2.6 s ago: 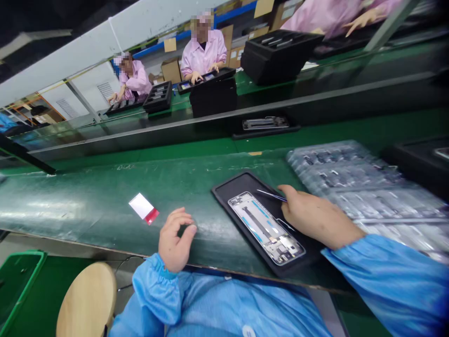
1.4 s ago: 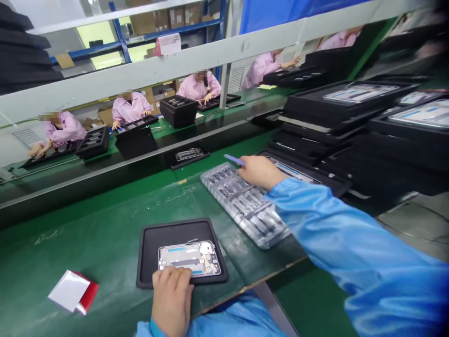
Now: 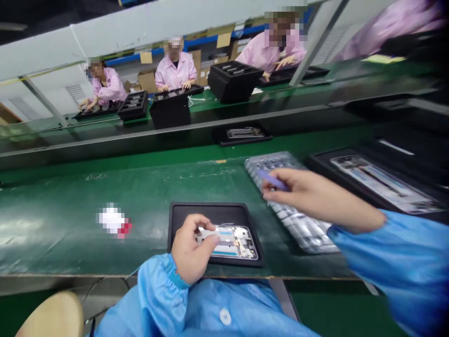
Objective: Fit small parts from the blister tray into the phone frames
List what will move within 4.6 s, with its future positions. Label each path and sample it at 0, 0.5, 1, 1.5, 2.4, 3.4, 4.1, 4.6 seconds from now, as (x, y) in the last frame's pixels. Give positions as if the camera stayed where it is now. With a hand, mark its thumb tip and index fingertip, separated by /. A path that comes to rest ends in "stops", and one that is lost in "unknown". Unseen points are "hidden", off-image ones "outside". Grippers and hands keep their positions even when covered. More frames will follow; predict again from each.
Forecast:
purple tweezers: (274, 181) (220, 219) (236, 226) (238, 268) (249, 226) (251, 227) (263, 230) (233, 273)
thin white cable part: hidden (208, 221) (222, 225) (177, 233) hidden hidden hidden (161, 236)
left hand: (214, 235)/(209, 222) (215, 223)/(206, 213) (216, 223)/(208, 213) (170, 232)/(160, 226) (188, 249)/(195, 249) (189, 248)/(196, 247) (185, 246)/(188, 246) (155, 238)/(149, 237)
right hand: (264, 190)/(265, 189) (223, 222)/(214, 213) (237, 224)/(231, 217) (243, 264)/(234, 253) (234, 225)/(233, 228) (234, 225)/(233, 228) (244, 228)/(242, 230) (241, 264)/(234, 262)

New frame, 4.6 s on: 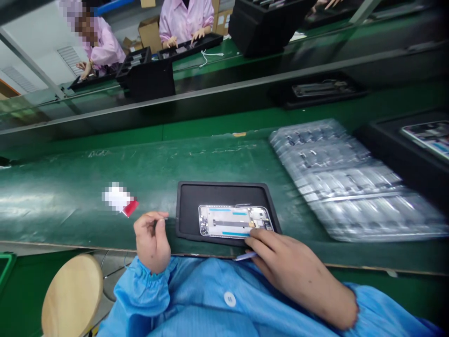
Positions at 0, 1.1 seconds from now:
purple tweezers: (246, 256) outside
black tray with phone frame: (228, 215) (204, 84)
thin white cable part: (167, 218) (57, 195)
left hand: (161, 220)/(154, 219) (30, 193)/(28, 195)
right hand: (256, 248)/(247, 245) outside

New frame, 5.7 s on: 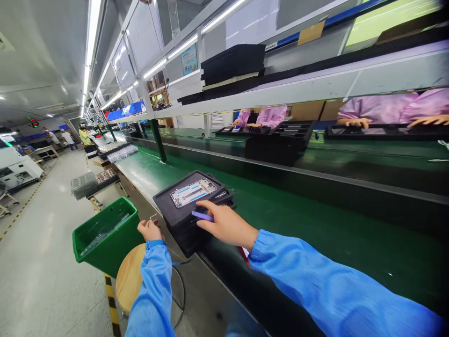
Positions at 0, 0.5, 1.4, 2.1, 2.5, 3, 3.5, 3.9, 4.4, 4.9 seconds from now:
purple tweezers: (203, 216) (211, 212) outside outside outside outside outside outside outside outside
black tray with phone frame: (189, 195) (204, 192) outside outside stops
thin white cable part: (154, 217) (140, 240) outside outside outside outside outside outside outside outside
left hand: (149, 215)/(148, 215) (139, 241)/(126, 240) outside/(402, 320) outside/(348, 306) outside/(350, 314) outside/(357, 320) outside/(365, 327) outside/(367, 330) outside/(367, 330) outside/(370, 336)
right hand: (202, 219)/(197, 202) (210, 218)/(209, 207) outside outside (407, 336)/(393, 335) outside outside outside outside outside

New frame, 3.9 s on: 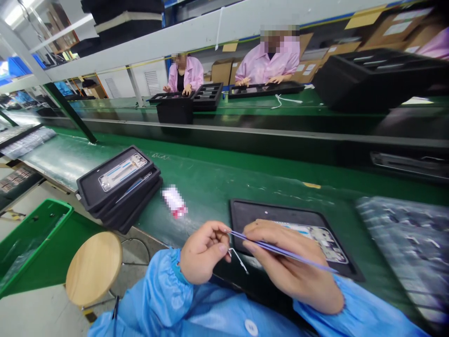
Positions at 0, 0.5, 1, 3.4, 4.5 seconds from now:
purple tweezers: (281, 251) (288, 263) (287, 262) (413, 197) (385, 278)
thin white cable part: (239, 259) (239, 260) (241, 262) (243, 234) hidden
left hand: (228, 244)/(228, 231) (229, 245)/(228, 231) (230, 247)/(230, 234) (232, 221)/(222, 216) (292, 252)/(290, 225)
right hand: (248, 241)/(246, 241) (248, 245)/(246, 246) (247, 246)/(245, 249) (348, 188)/(327, 183) (374, 273)/(359, 266)

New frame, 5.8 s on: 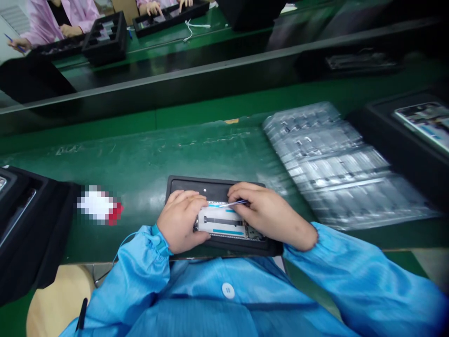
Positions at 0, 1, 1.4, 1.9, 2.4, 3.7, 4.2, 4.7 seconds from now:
purple tweezers: (237, 203) (312, 193) (272, 208) (266, 208) (268, 205) (266, 203) (222, 144) (190, 102)
black tray with phone frame: (221, 217) (223, 218) (223, 218) (223, 218) (223, 218) (223, 218) (215, 147) (209, 93)
black tray with phone frame: (6, 185) (6, 185) (6, 185) (6, 185) (6, 185) (6, 185) (6, 185) outside
thin white cable part: (223, 206) (235, 209) (235, 209) (235, 209) (235, 209) (235, 209) hidden hidden
left hand: (205, 233)/(211, 206) (205, 233)/(208, 205) (206, 232)/(209, 206) (205, 232)/(209, 208) (205, 232)/(208, 209) (204, 233)/(207, 213) (110, 247)/(100, 254) outside
right hand: (238, 203)/(230, 205) (284, 190)/(262, 192) (248, 205)/(243, 209) (244, 204)/(239, 206) (244, 204)/(240, 206) (247, 202)/(243, 204) unknown

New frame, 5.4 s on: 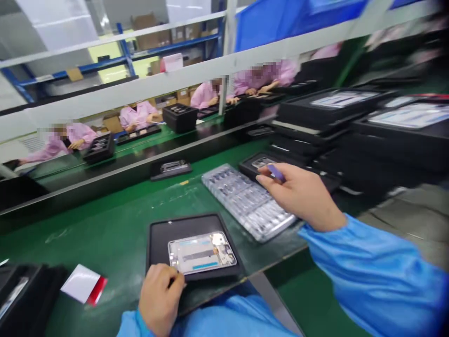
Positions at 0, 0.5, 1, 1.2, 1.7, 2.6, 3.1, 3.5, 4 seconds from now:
purple tweezers: (276, 172) (239, 172) (220, 169) (221, 168) (230, 155) (213, 223) (208, 279) (217, 280) (208, 250)
black tray with phone frame: (193, 249) (205, 255) stops
thin white cable part: hidden hidden hidden hidden (231, 169) (188, 229) (199, 266) (208, 267) hidden
left hand: (176, 281)/(182, 279) (193, 284)/(197, 282) (194, 284)/(196, 282) (193, 282)/(195, 282) (193, 284)/(196, 282) (191, 240)/(180, 235) (198, 280)/(196, 265) (204, 276)/(205, 267) (202, 272)/(197, 250)
right hand: (258, 177)/(257, 172) (240, 178)/(244, 175) (225, 172)/(228, 169) (226, 173)/(229, 170) (227, 164)/(232, 165) (194, 229)/(194, 218) (208, 269)/(199, 276) (216, 270)/(209, 274) (218, 246)/(212, 245)

